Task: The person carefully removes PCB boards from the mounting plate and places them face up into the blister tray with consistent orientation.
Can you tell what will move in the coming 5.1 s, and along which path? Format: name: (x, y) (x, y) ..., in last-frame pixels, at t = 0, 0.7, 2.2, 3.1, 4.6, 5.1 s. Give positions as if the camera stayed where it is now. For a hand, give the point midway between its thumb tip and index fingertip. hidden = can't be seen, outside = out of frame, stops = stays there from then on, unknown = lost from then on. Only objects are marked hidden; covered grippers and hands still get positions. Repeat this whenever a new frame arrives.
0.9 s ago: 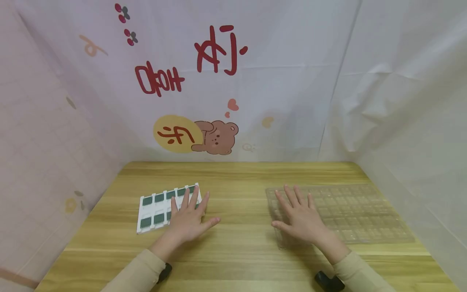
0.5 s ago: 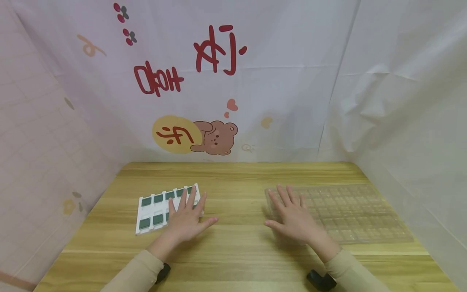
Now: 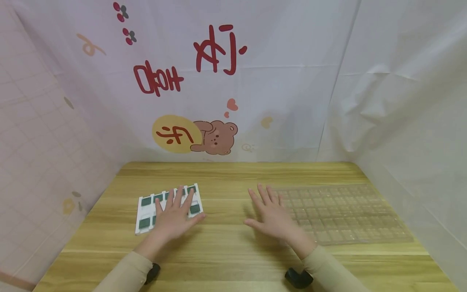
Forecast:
small green square PCB: (190, 189) (190, 189) (190, 189) (190, 189) (197, 192) (198, 194)
right hand: (248, 206) (228, 203) (208, 193) (204, 190) (202, 199) (204, 201)

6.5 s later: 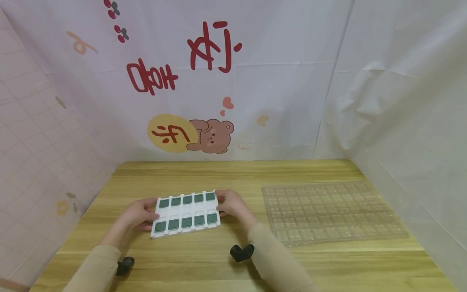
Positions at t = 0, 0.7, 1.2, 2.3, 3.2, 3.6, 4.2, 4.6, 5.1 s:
white slotted mounting plate: (187, 213) (195, 212) (203, 212) (218, 213) (227, 213) stops
small green square PCB: (210, 196) (219, 196) (225, 197) (241, 199) (250, 200) stops
small green square PCB: (212, 218) (221, 218) (228, 220) (243, 223) (252, 223) stops
left hand: (156, 210) (164, 210) (172, 210) (189, 207) (198, 206) (199, 207) (199, 206) (199, 204) (201, 196)
right hand: (215, 203) (224, 202) (232, 204) (247, 206) (256, 206) (257, 208) (258, 207) (257, 201) (256, 195)

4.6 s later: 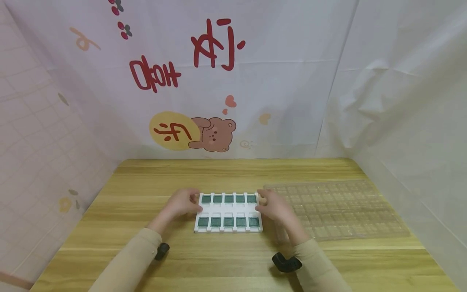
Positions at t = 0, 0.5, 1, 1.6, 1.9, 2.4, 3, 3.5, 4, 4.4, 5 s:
right hand: (258, 201) (257, 195) (256, 190) (255, 189) (254, 189) (254, 189) (252, 197) (252, 200) stops

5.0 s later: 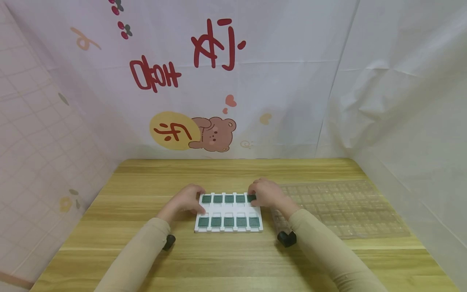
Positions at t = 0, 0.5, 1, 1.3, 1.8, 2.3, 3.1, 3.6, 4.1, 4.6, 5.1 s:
small green square PCB: (252, 198) (253, 197) (264, 188) (269, 185) (272, 187) (272, 189) stops
right hand: (251, 202) (252, 200) (264, 191) (269, 188) (273, 190) (273, 191) (273, 192) (273, 190) (274, 187) (269, 184) (262, 191)

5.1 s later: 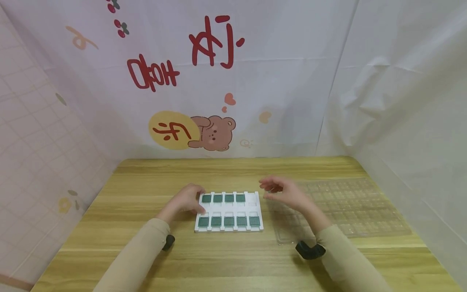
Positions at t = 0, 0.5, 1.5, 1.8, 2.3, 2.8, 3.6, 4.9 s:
small green square PCB: (255, 221) (255, 221) (255, 221) (255, 221) (255, 221) (255, 221) (255, 219) (272, 191)
right hand: (262, 190) (257, 205) (256, 220) (255, 221) (255, 224) (255, 224) (255, 223) (271, 194)

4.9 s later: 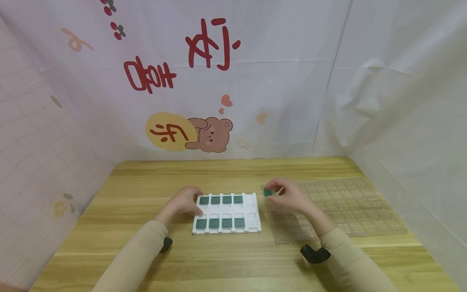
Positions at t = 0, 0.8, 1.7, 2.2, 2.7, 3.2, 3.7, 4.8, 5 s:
small green square PCB: (269, 192) (278, 180) (279, 185) (279, 188) stops
right hand: (267, 195) (278, 183) (279, 187) (280, 189) (281, 190) (281, 190) (281, 191) (276, 182) (273, 181)

